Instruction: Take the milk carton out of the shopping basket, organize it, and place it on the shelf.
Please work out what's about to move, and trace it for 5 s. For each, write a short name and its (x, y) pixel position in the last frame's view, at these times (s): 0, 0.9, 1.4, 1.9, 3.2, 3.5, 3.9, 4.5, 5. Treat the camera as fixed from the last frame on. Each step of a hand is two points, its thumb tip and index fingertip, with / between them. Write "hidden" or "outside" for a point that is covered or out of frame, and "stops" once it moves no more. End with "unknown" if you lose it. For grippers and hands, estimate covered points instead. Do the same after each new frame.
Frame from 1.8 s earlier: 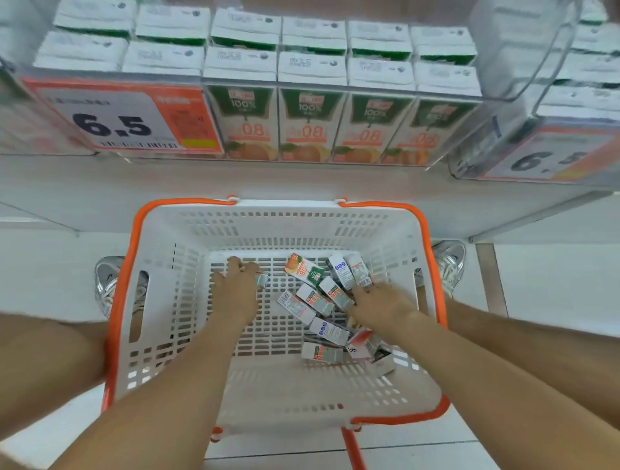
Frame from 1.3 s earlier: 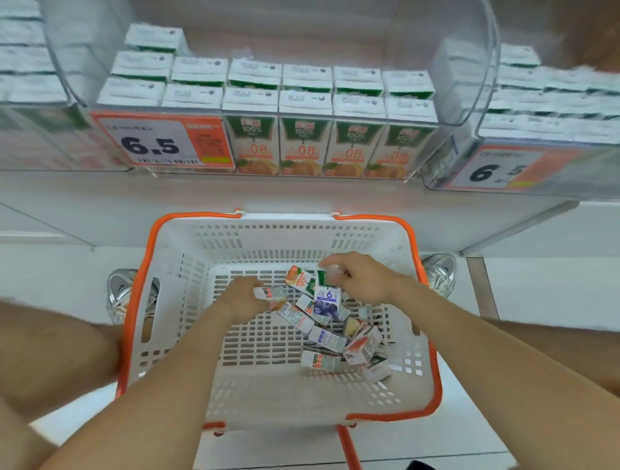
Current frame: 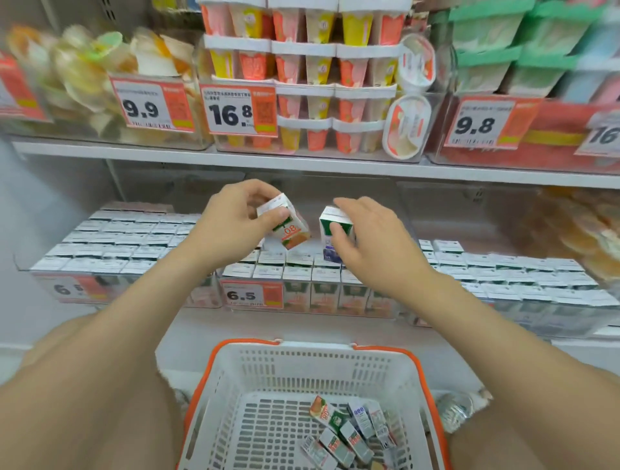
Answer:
orange juice carton: (285, 221) (278, 239) (275, 245) stops
purple grape juice carton: (335, 235) (359, 231) (490, 224) (467, 250) stops
pink peach juice carton: (318, 453) (318, 453) (318, 453) (318, 453) (318, 453) (318, 453) (325, 469) (327, 408) (284, 353)
pink peach juice carton: outside outside outside outside outside outside outside (364, 402) (348, 342)
left hand: (284, 207)/(284, 201) (354, 240)/(357, 221) (426, 235)/(415, 208) (424, 237)/(412, 218) (336, 435)/(337, 442) outside/(323, 439) (301, 461)/(316, 442) (323, 400)/(316, 402) (287, 376)/(296, 349)
right hand: (334, 225)/(336, 202) (360, 213)/(350, 204) (507, 209)/(505, 205) (473, 243)/(459, 247) (418, 462)/(416, 467) outside/(393, 467) outside (355, 370)/(366, 390) (340, 355)/(350, 351)

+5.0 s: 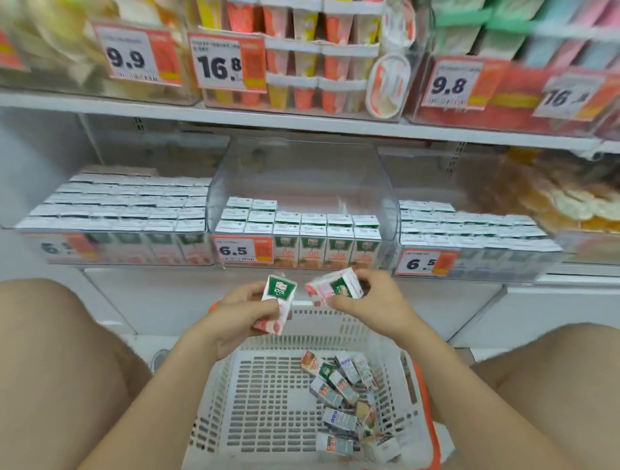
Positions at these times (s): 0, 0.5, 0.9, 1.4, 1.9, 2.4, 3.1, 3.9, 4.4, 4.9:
pink peach juice carton: (275, 304) (210, 227) (107, 153) (114, 171) (127, 162) (182, 162) hidden hidden hidden hidden
pink peach juice carton: (334, 288) (244, 247) (156, 160) (154, 168) hidden hidden hidden hidden hidden hidden
orange juice carton: (317, 365) (317, 365) (317, 365) (317, 365) (317, 365) (317, 365) (317, 365) (317, 365) (322, 371) (297, 378)
orange juice carton: (364, 369) (364, 369) hidden hidden hidden hidden hidden hidden (360, 360) (343, 346)
left hand: (281, 318)/(288, 296) (211, 222)/(228, 209) (115, 158)/(105, 141) (101, 172)/(115, 148) (117, 158)/(109, 133) (155, 214)/(143, 186) (182, 213)/(173, 216) (303, 368)/(305, 366) (295, 374)/(318, 348) (291, 392)/(288, 370)
right hand: (328, 297)/(336, 295) (245, 250)/(255, 222) (182, 178)/(161, 150) (164, 171)/(162, 161) (126, 171)/(111, 153) (190, 171)/(188, 161) (184, 189)/(179, 190) (368, 372)/(364, 366) (371, 383)/(365, 377) (354, 338)/(351, 336)

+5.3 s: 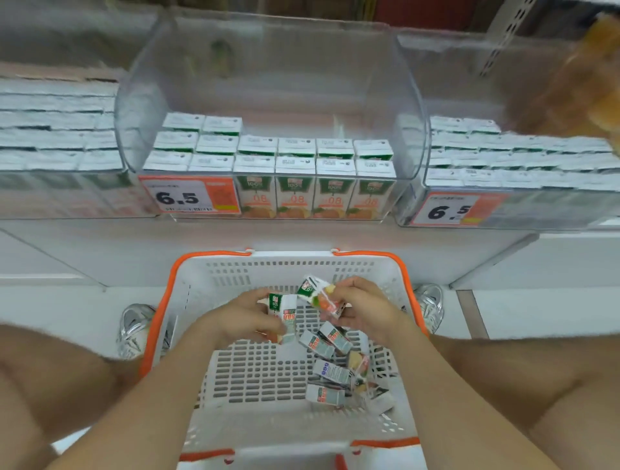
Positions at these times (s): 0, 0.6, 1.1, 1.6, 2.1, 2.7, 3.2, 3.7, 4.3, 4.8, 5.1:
orange juice carton: (282, 316) (237, 250) (197, 62) (266, 76) (268, 100) (263, 130) stops
orange juice carton: (321, 295) (291, 243) (302, 88) (313, 114) (313, 130) (296, 131) stops
purple grape juice carton: (331, 372) (331, 372) (331, 372) (331, 372) (331, 372) (331, 372) (331, 372) (331, 372) (342, 375) (302, 366) (308, 353)
orange juice carton: (378, 400) (378, 400) (378, 400) (378, 400) (378, 400) (378, 400) (378, 400) (378, 400) (365, 382) (354, 365) (346, 354)
left hand: (284, 333)/(290, 303) (256, 256)/(245, 232) (217, 38)/(192, 29) (293, 72)/(266, 41) (292, 106)/(274, 70) (215, 134)/(254, 113) (248, 134)/(249, 140) (312, 348)/(315, 338) (319, 385)/(351, 358) (307, 360)/(309, 344) (310, 335)/(315, 330)
right hand: (328, 296)/(332, 292) (271, 277)/(294, 240) (297, 98)/(303, 52) (299, 121)/(293, 101) (312, 128)/(308, 116) (315, 129)/(316, 127) (294, 108)/(274, 116) (367, 362)/(363, 357) (384, 404)/(367, 404) (372, 401)/(345, 401) (353, 373)/(331, 352)

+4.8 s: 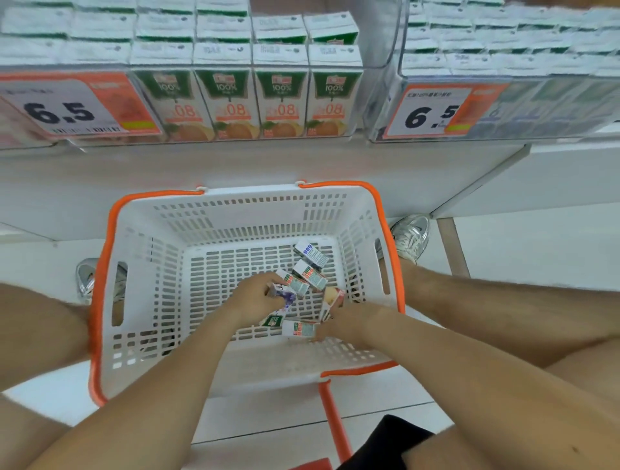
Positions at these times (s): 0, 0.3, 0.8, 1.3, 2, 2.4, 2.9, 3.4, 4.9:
purple grape juice carton: (278, 304) (280, 294) (230, 218) outside outside outside outside outside hidden
orange juice carton: (325, 302) (318, 291) (293, 223) outside outside (271, 0) (276, 6) stops
left hand: (282, 299)/(284, 283) (281, 275)/(286, 269) (238, 241)/(258, 178) outside outside outside (465, 37)/(452, 15) (454, 54)/(421, 45) (289, 334)/(295, 314)
right hand: (348, 332)/(323, 333) (326, 309)/(304, 290) (276, 192)/(262, 175) outside outside/(298, 14) outside outside (551, 4)/outside (341, 309)/(336, 285)

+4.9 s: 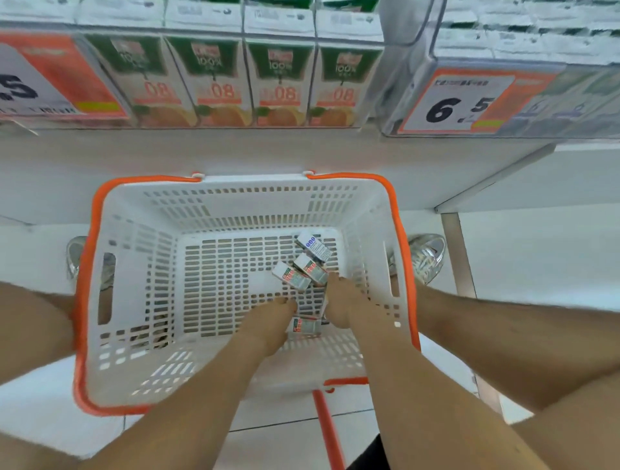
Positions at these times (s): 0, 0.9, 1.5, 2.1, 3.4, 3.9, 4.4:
orange juice carton: (303, 327) (277, 292) hidden outside hidden outside outside
orange juice carton: (325, 305) (310, 257) outside outside outside stops
left hand: (282, 331)/(289, 311) (280, 269)/(269, 271) outside/(175, 27) outside outside outside (217, 233)/(215, 215)
right hand: (337, 308)/(333, 282) (319, 263)/(308, 248) (316, 28)/(313, 42) outside outside outside (278, 230)/(267, 240)

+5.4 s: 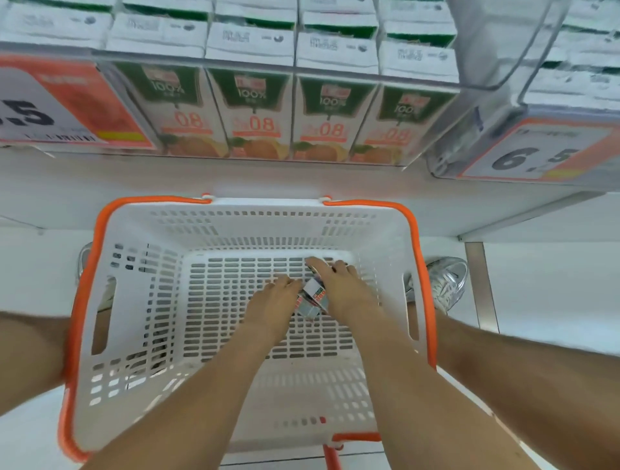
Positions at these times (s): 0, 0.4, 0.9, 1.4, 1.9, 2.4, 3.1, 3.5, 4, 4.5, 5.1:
orange juice carton: (305, 306) (279, 299) (260, 297) (103, 250) outside outside outside stops
purple grape juice carton: (326, 279) (326, 282) (307, 275) (262, 223) outside outside outside outside outside outside outside
left hand: (274, 315)/(297, 282) (278, 303)/(273, 294) (267, 262)/(259, 285) (145, 134)/(168, 150) unknown
right hand: (338, 301)/(309, 259) (330, 304)/(328, 271) (314, 260)/(304, 244) (203, 214)/(222, 109) unknown

